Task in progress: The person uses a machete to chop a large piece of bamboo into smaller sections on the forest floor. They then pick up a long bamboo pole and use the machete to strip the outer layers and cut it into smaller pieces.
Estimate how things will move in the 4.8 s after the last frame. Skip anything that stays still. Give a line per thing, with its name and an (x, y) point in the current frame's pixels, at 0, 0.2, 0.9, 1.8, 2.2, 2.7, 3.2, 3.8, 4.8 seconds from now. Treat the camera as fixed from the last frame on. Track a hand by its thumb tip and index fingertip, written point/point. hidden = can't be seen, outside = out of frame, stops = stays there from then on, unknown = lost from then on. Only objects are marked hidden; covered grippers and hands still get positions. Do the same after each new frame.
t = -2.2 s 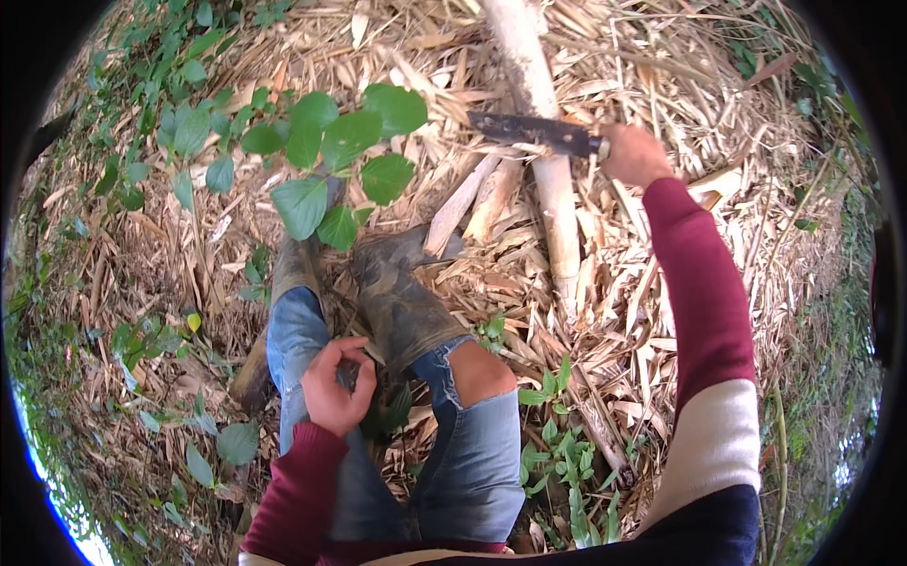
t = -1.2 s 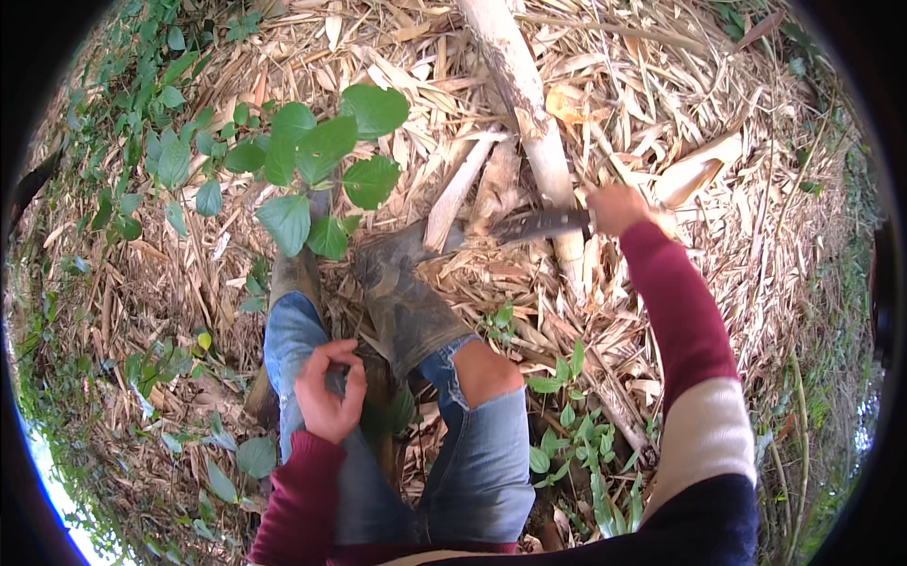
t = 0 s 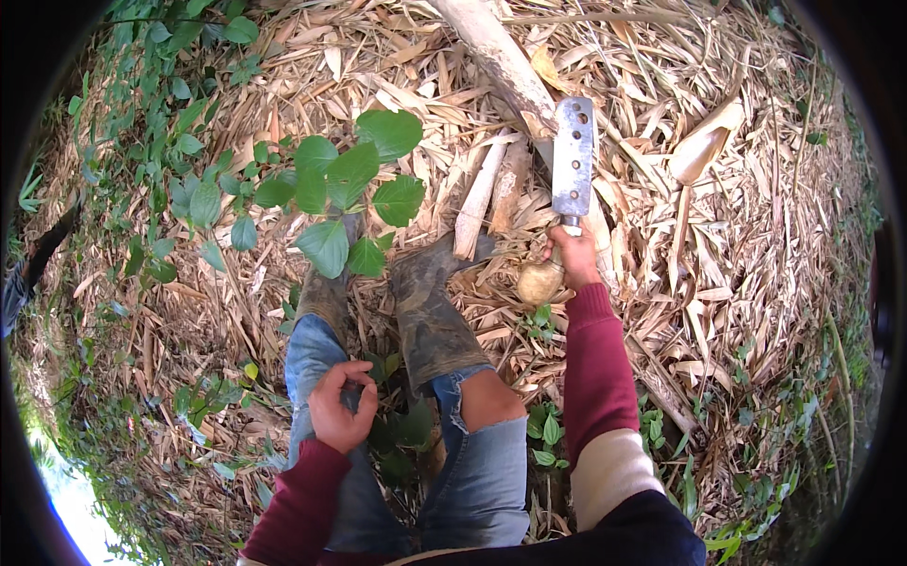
machete with wooden handle: (571, 187) (580, 186) (490, 202) (545, 181) (511, 128) (518, 148) (530, 16) (466, 87) outside
left hand: (369, 388)/(365, 369) (367, 388)/(363, 369) (363, 386)/(359, 368) (359, 385)/(355, 365) (349, 388)/(345, 368) (349, 375)/(344, 356) (356, 356)/(347, 334) (359, 360)/(340, 339) (368, 358)/(353, 335)
right hand: (550, 228)/(554, 219) (564, 234)/(567, 223) (490, 256)/(507, 248) (551, 218)/(571, 216) (508, 150)/(523, 155) (531, 196)/(553, 180) (548, 46)/(564, 39) (476, 119)/(475, 96) (434, 34)/(464, 29)

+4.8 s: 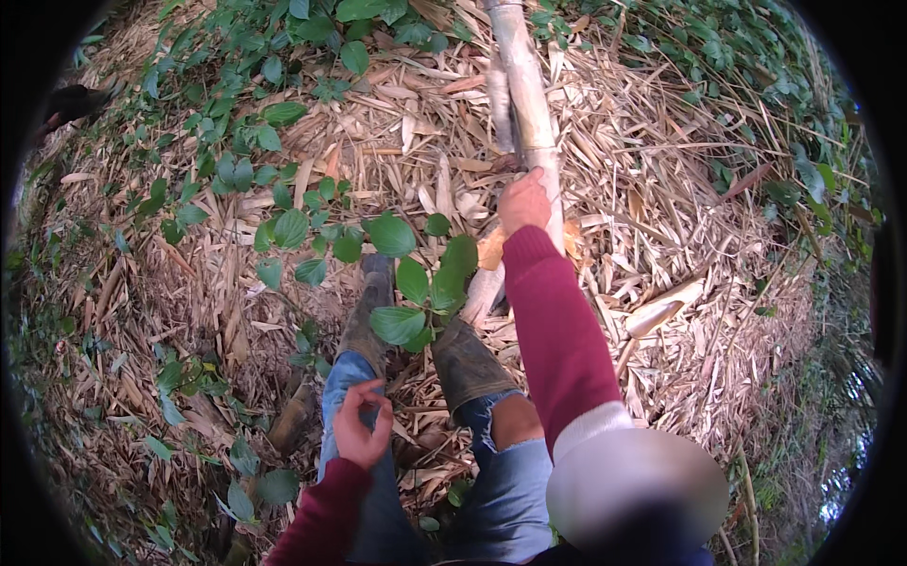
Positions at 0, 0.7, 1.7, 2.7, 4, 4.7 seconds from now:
machete with wooden handle: (503, 134) (602, 164) (509, 78) (555, 86) (560, 416) (436, 82)
left hand: (386, 406)/(376, 385) (387, 405)/(374, 383) (410, 411)/(395, 391) (404, 413)/(389, 391) (338, 373)/(329, 352) (354, 425)/(344, 399)
right hand: (513, 178)/(533, 182) (620, 184)/(633, 183) (524, 115)/(540, 96) (565, 108)/(581, 105) (552, 438)/(559, 449) (434, 114)/(457, 92)

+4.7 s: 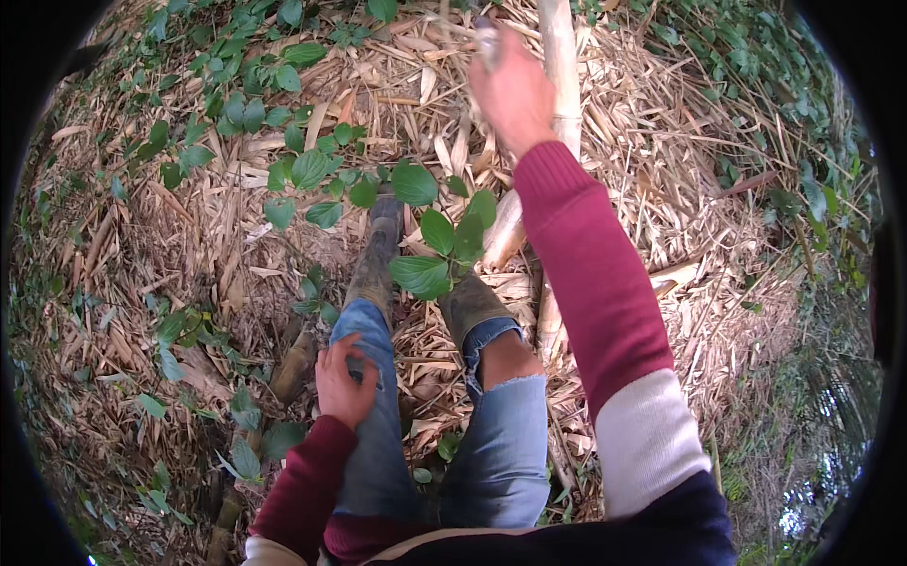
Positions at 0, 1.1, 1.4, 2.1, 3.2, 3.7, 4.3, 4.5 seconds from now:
machete with wooden handle: (485, 35) (540, 193) (550, 283) (551, 425) hidden (704, 399) (768, 310) (779, 273)
left hand: (364, 367)/(355, 341) (359, 348)/(345, 324) (305, 327)/(283, 303) (511, 333)/(523, 273) (799, 325)/(806, 269) (661, 435)/(649, 429) (584, 423)/(558, 420) (584, 345)/(550, 338)
right hand: (480, 65)/(502, 48) (539, 240)/(553, 217) (561, 384)/(569, 375) (535, 450)/(534, 446) (636, 431)/(658, 418) (693, 416)/(688, 410) (762, 334)/(765, 320) (775, 299)/(783, 279)

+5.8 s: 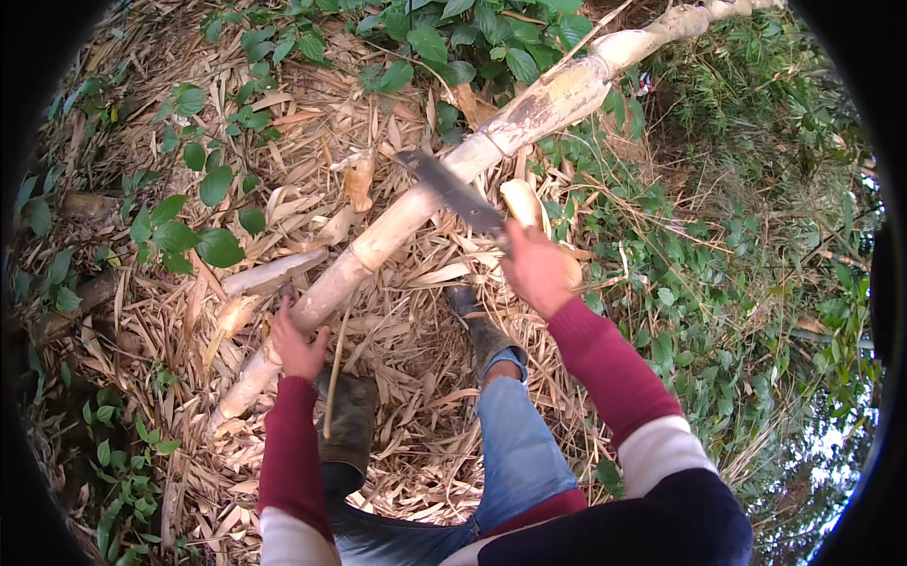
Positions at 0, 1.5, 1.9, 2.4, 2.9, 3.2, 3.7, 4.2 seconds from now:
machete with wooden handle: (472, 207) (515, 152) (599, 139) (605, 277) (501, 294) (529, 307) (561, 327) (547, 311)
long thin stick: (336, 371) (336, 371) (336, 371) (374, 377) (374, 384) (309, 472) (372, 468) hidden
left hand: (322, 330)/(286, 297) (218, 377)/(194, 363) (243, 364)/(217, 344) (375, 366)/(387, 371) (390, 465)/(396, 468) outside outside unknown
right hand: (511, 255)/(510, 232) (553, 191)/(560, 188) (616, 181)/(617, 183) (602, 314)/(608, 312) (520, 334)/(530, 318) (534, 343)/(547, 331) (573, 365)/(581, 357) (536, 338)/(541, 337)

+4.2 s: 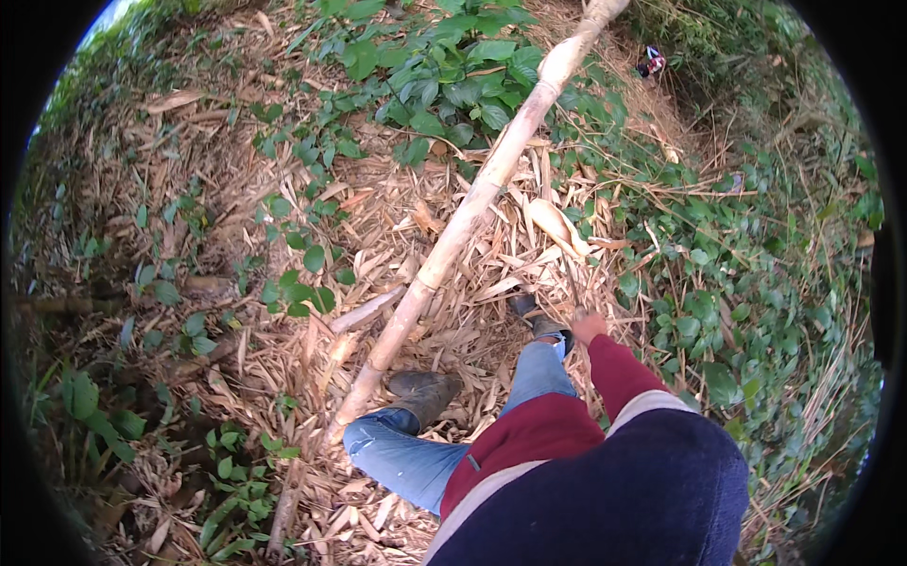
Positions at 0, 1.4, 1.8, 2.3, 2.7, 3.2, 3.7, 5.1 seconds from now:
machete with wooden handle: (577, 294) (515, 142) (443, 235) (495, 240) (579, 200) (565, 73) (603, 161) (566, 84)
right hand: (571, 317)/(578, 317) (512, 147)/(512, 153) (454, 250)/(463, 237) (503, 247)/(510, 240) (569, 207)/(584, 190) (579, 93)/(584, 89) (609, 179)/(612, 172) (551, 106)/(568, 99)

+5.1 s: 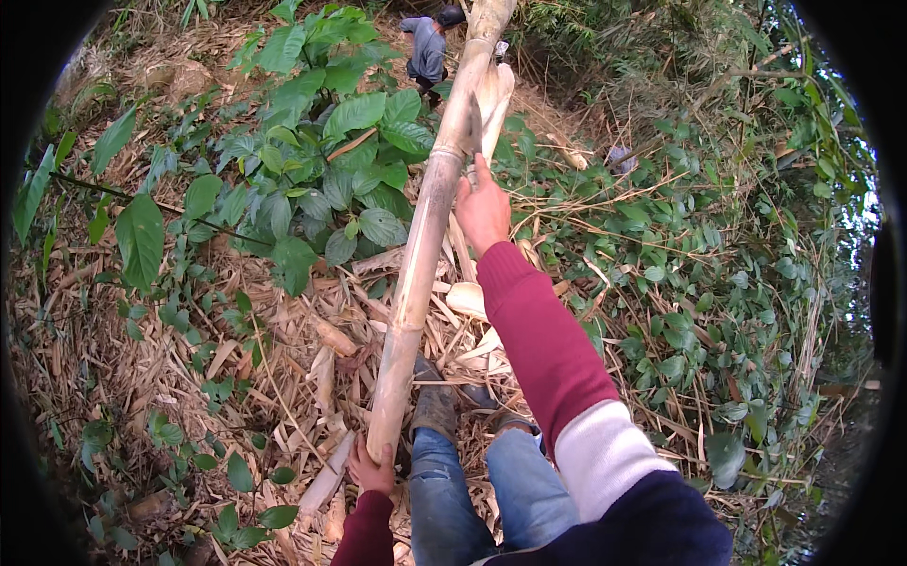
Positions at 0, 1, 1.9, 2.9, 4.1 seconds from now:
machete with wooden handle: (476, 139) (477, 168) (506, 141) (556, 172) (530, 135)
long pale bamboo pole: (431, 219) (431, 219) (431, 219) (431, 219) (429, 250)
left hand: (388, 448)/(359, 436) (377, 451)/(353, 438) (377, 452)/(354, 438) (369, 454)/(342, 444) (409, 458)/(360, 441)
right hand: (463, 181)/(482, 160) (480, 166)/(480, 160) (503, 159)/(498, 152) (542, 186)/(533, 190) (520, 149)/(512, 159)

